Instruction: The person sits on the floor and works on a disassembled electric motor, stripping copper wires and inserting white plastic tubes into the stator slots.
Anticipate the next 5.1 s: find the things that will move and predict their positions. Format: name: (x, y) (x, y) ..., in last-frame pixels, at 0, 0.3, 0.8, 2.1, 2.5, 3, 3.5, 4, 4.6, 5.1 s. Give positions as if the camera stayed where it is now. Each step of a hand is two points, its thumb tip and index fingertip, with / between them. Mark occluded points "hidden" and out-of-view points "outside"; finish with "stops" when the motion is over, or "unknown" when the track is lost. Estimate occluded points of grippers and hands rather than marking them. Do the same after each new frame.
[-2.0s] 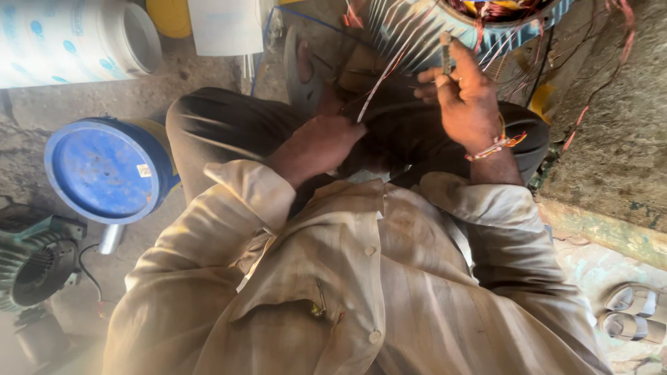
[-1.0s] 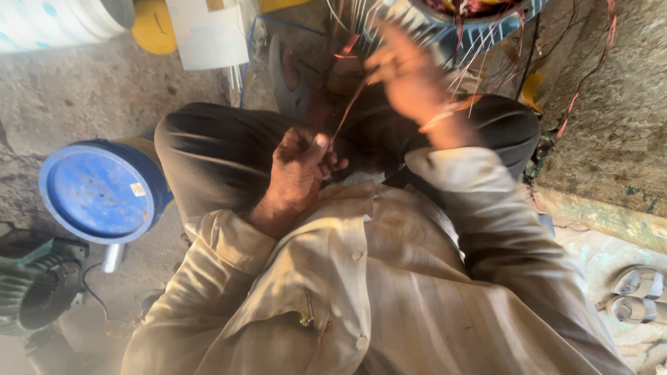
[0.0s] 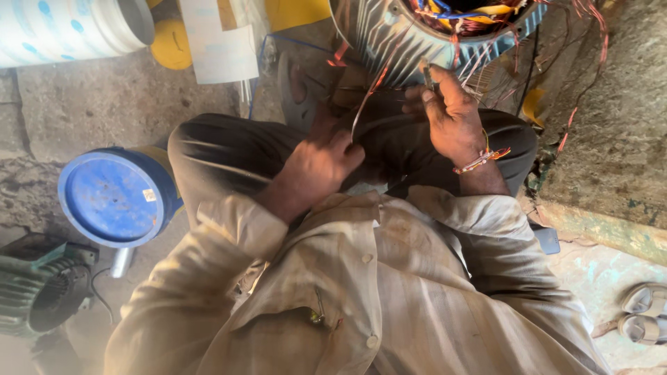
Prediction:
small metal scraper blade: (429, 81) (420, 71) hidden (430, 67) (410, 65) (413, 68) (418, 61) (413, 64) (429, 72) (414, 84)
copper lead wire: (367, 98) (368, 106) (360, 102) (371, 97) (367, 103) (360, 95) (381, 107) (369, 106) (364, 89) (355, 106)
left hand: (345, 160)/(350, 152) (331, 135)/(328, 136) (335, 154)/(335, 140) (347, 156)/(356, 146) (329, 137)/(325, 135) (336, 154)/(340, 141) (362, 162)/(358, 157) (327, 144)/(321, 135) (334, 151)/(344, 137) (333, 145)/(327, 136)
right hand: (426, 93)/(422, 69) (419, 80)/(416, 57) (388, 124)/(372, 95) (428, 81)/(429, 52) (411, 74)/(407, 42) (410, 88)/(400, 57) (410, 68)/(413, 35) (404, 76)/(401, 40) (422, 88)/(424, 58) (365, 116)/(356, 79)

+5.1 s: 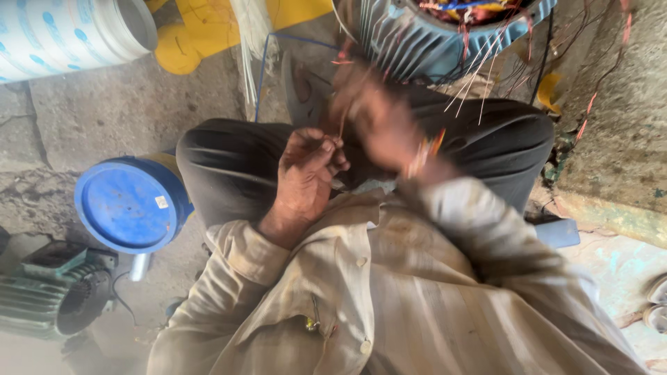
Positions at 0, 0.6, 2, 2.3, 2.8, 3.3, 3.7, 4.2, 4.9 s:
small metal scraper blade: (407, 77) (390, 93) (391, 57) (405, 65) (425, 76) (394, 52) (386, 53) (383, 57) (403, 62)
copper lead wire: (347, 104) hidden (403, 115) stops
copper lead wire: hidden (349, 111) (358, 123) (353, 128) (361, 102) (355, 121) (349, 116) (350, 117) (357, 124)
left hand: (326, 145)/(319, 137) (387, 152)/(387, 144) (331, 177)/(342, 173) (326, 181)/(338, 175) (314, 168)/(334, 149) (358, 183)/(338, 174) (351, 183)/(331, 173) (306, 158)/(319, 168) (326, 184)/(333, 183)
right hand: (358, 113)/(346, 77) (400, 103)/(398, 94) (377, 93)/(358, 54) (372, 124)/(347, 94) (416, 90)/(410, 74) (387, 72)/(383, 41) (369, 87)/(359, 54) (380, 79)/(378, 41) (393, 127)/(382, 116)

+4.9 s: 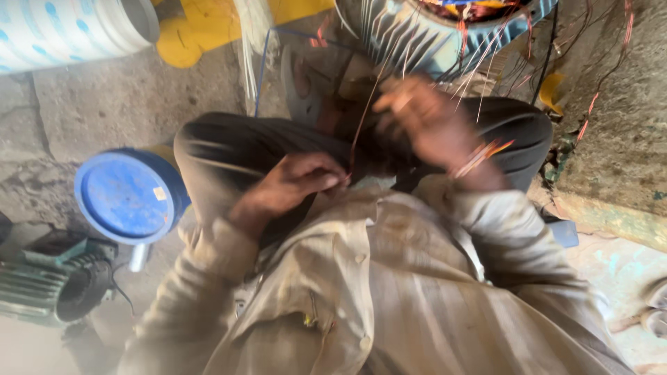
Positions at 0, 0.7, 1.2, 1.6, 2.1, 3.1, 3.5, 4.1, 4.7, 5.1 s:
small metal scraper blade: (413, 52) (431, 57) hidden hidden hidden (449, 68) (412, 50) hidden hidden hidden
copper lead wire: (364, 115) (374, 102) (367, 117) (390, 94) (382, 95) (368, 96) (376, 107) (366, 89) (353, 106) (347, 109)
left hand: (332, 175)/(339, 175) (347, 184)/(366, 163) (356, 167)/(348, 158) (349, 156)/(340, 154) (335, 167)/(329, 166) (333, 160)/(349, 143) (351, 176)/(357, 169) (336, 163)/(333, 159) (326, 146)/(314, 137) (324, 143)/(314, 141)
right hand: (401, 119)/(391, 107) (424, 67)/(425, 39) (398, 82)/(401, 41) (367, 123)/(358, 79) (368, 139)/(351, 108) (431, 82)/(436, 48) (401, 72)/(401, 28) (371, 125)/(353, 85) (369, 78)/(365, 48) (368, 106)/(349, 71)

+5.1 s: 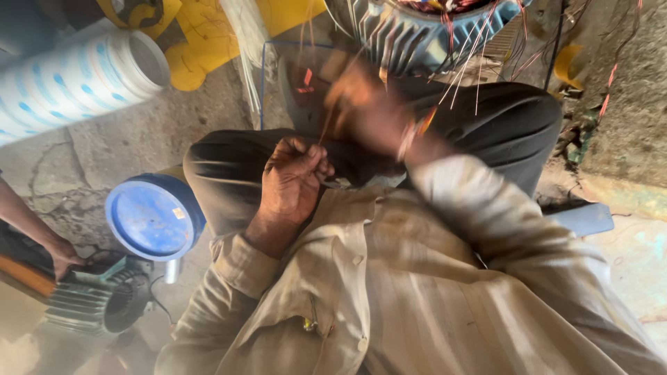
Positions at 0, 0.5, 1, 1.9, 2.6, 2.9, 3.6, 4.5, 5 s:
small metal scraper blade: hidden (397, 54) (348, 116) hidden hidden hidden (434, 41) (431, 30) hidden
copper lead wire: (329, 117) (347, 97) hidden hidden hidden (378, 121) (370, 69) (374, 75) (371, 79)
left hand: (311, 151)/(301, 150) (338, 162)/(342, 151) (352, 160)/(344, 151) (351, 126)/(348, 131) (361, 134)/(364, 133) (365, 135)/(370, 134) (370, 140)/(370, 132) (370, 134)/(360, 131) (337, 128)/(335, 129)
right hand: (350, 111)/(327, 80) (400, 74)/(393, 40) (350, 119)/(340, 100) (394, 105)/(385, 94) (400, 85)/(394, 60) (404, 57)/(397, 28) (435, 65)/(431, 24) (431, 51)/(428, 13) (366, 105)/(346, 87)

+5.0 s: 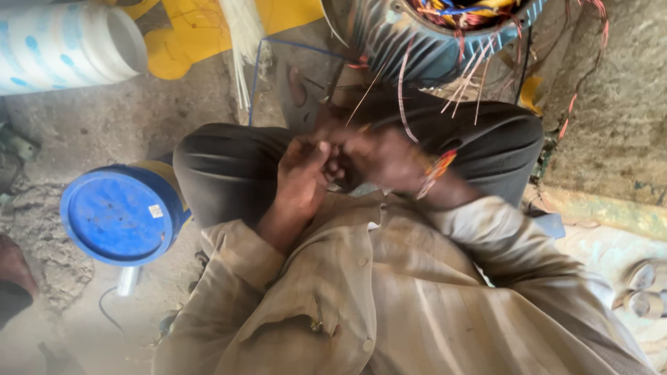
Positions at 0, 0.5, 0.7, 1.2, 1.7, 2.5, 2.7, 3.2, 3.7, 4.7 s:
small metal scraper blade: hidden hidden hidden hidden (418, 55) (417, 64) (417, 66) (416, 71) (349, 132) (416, 68)
copper lead wire: (363, 99) (354, 108) (363, 89) (366, 99) (368, 102) (360, 104) (364, 93) (368, 96) (370, 92) (375, 115)
left hand: (326, 143)/(322, 143) (322, 147)/(318, 148) (321, 148)/(315, 147) (336, 158)/(339, 140) (341, 137)/(338, 135) (330, 150)/(325, 126) (333, 148)/(325, 121) (352, 153)/(359, 145) (331, 145)/(325, 131) (347, 146)/(343, 137)
right hand: (356, 123)/(338, 104) (373, 86)/(358, 51) (370, 103)/(354, 77) (386, 125)/(374, 108) (416, 74)/(413, 36) (376, 97)/(364, 87) (362, 121)/(351, 99) (414, 92)/(411, 62) (372, 120)/(358, 88) (416, 81)/(416, 47)

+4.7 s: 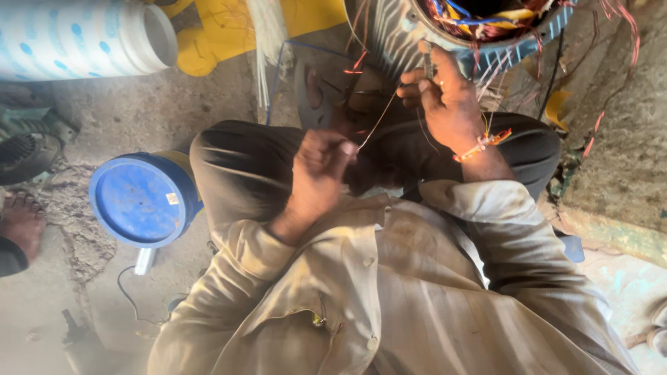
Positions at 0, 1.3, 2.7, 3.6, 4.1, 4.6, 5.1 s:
small metal scraper blade: (427, 68) (375, 119) hidden (422, 69) (459, 82) (454, 81) (450, 80)
copper lead wire: (381, 117) hidden (380, 113) (391, 119) (397, 101) (381, 119) (395, 102)
left hand: (353, 148)/(348, 139) (366, 143)/(357, 127) (352, 147)/(350, 141) (364, 151)/(358, 143) (372, 152)/(385, 139) (364, 153)/(359, 140) (381, 145)/(383, 138)
right hand: (427, 81)/(428, 45) (373, 128)/(356, 98) (387, 124)/(373, 90) (407, 84)/(405, 43) (451, 95)/(450, 63) (393, 105)/(386, 81) (448, 94)/(442, 65)

